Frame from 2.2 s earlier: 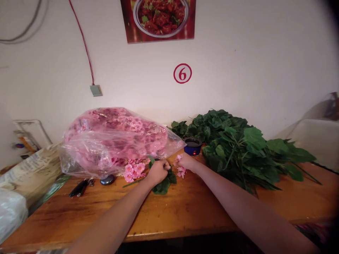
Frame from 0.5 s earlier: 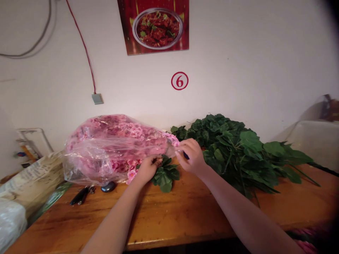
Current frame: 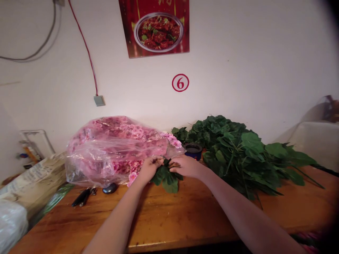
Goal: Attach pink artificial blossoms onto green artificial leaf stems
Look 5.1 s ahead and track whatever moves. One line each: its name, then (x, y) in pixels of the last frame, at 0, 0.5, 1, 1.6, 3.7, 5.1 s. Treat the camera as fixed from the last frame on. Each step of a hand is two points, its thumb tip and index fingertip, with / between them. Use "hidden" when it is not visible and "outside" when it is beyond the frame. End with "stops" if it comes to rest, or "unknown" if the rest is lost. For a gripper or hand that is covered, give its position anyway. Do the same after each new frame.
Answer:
green leafy stem with pink blossoms: (166, 173) (168, 179) (170, 179) (172, 180) (168, 190) (165, 187)
left hand: (164, 161)/(165, 161) (166, 164)/(168, 166) (168, 164)/(170, 164) (173, 171)/(179, 171) unknown
right hand: (171, 171)/(169, 166) (178, 171)/(175, 174) (178, 170)/(176, 171) (178, 169)/(175, 171) (152, 164)/(151, 166) (170, 161)/(168, 155)

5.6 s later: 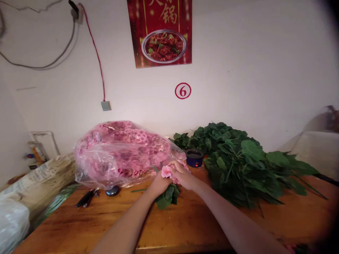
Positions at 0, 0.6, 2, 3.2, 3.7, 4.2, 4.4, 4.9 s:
small pink artificial blossom: hidden hidden (169, 174) (167, 175) (167, 176) (172, 166) (189, 152) (200, 150)
left hand: (176, 178)/(176, 174) (178, 177)/(178, 173) (174, 179)/(176, 179) (176, 179)/(177, 176) (177, 185)/(179, 179) (177, 182)/(175, 182) stops
right hand: (171, 169)/(168, 168) (173, 172)/(171, 168) (171, 174)/(170, 174) (176, 175)/(164, 173) (174, 176)/(166, 180) (178, 167)/(175, 170) (190, 154)/(191, 156) (203, 151)/(200, 154)

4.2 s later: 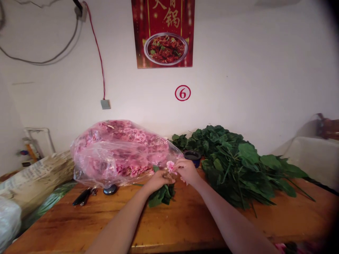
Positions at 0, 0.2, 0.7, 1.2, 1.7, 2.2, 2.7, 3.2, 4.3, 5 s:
small pink artificial blossom: (171, 167) (188, 153) (198, 152) (196, 152) (196, 153) (200, 151) (196, 154) (178, 168) (178, 170) (177, 171)
left hand: (175, 182)/(173, 182) (175, 182)/(171, 182) (175, 180)/(172, 182) (176, 181)/(172, 183) (175, 180)/(172, 183) (173, 183)/(171, 185) (170, 181)/(171, 183) stops
right hand: (176, 167)/(174, 170) (188, 155)/(189, 157) (201, 153)/(198, 155) (198, 154)/(197, 156) (198, 154)/(196, 155) (201, 153)/(199, 155) (199, 156)/(196, 156) (182, 170)/(180, 169) (181, 174)/(178, 173) (180, 175)/(179, 173)

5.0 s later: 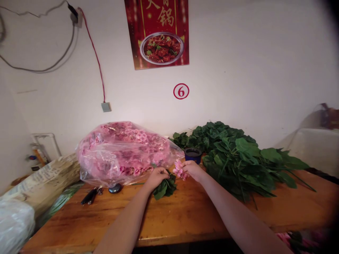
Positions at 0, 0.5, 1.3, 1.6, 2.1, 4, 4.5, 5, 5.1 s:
green leafy stem with pink blossoms: (165, 185) (165, 185) (165, 186) (165, 186) (164, 187) (156, 168) (162, 163) (165, 159) (167, 156)
right hand: (181, 172)/(180, 170) (174, 178)/(174, 173) (174, 179)/(177, 181) (175, 180)/(176, 183) (174, 178)/(175, 179) (161, 180)/(160, 181) (167, 166)/(168, 168) (176, 161)/(177, 167) (177, 160)/(179, 166)

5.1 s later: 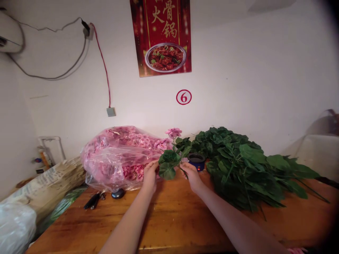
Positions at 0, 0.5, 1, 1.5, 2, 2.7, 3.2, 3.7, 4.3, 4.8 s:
green leafy stem with pink blossoms: (171, 161) (174, 161) (173, 166) (174, 170) (173, 170) (174, 173) (172, 171) (172, 174) (172, 171) (176, 166)
left hand: (160, 163)/(161, 162) (160, 162)/(160, 161) (165, 164)/(165, 161) (168, 165)/(167, 161) (168, 165)/(165, 166) (169, 166)/(170, 165) (171, 172)/(169, 169) (172, 170)/(170, 168) (167, 165)/(170, 171) (170, 168)/(172, 167)

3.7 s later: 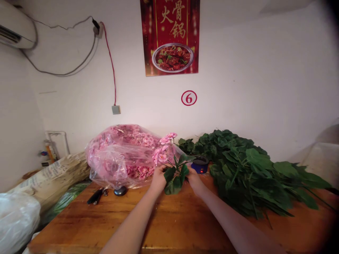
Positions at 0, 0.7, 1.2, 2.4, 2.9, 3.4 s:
green leafy stem with pink blossoms: (175, 174) (176, 171) (180, 167) (175, 170) (168, 189) (169, 198)
left hand: (176, 170)/(174, 168) (171, 165)/(174, 171) (174, 168)/(176, 167) (169, 165)/(171, 162) (176, 181)/(175, 181) (176, 190)/(176, 190)
right hand: (180, 170)/(180, 172) (181, 168)/(182, 171) (185, 166)/(185, 170) (176, 172)/(174, 171) (200, 159)/(199, 163) (188, 162)/(187, 170)

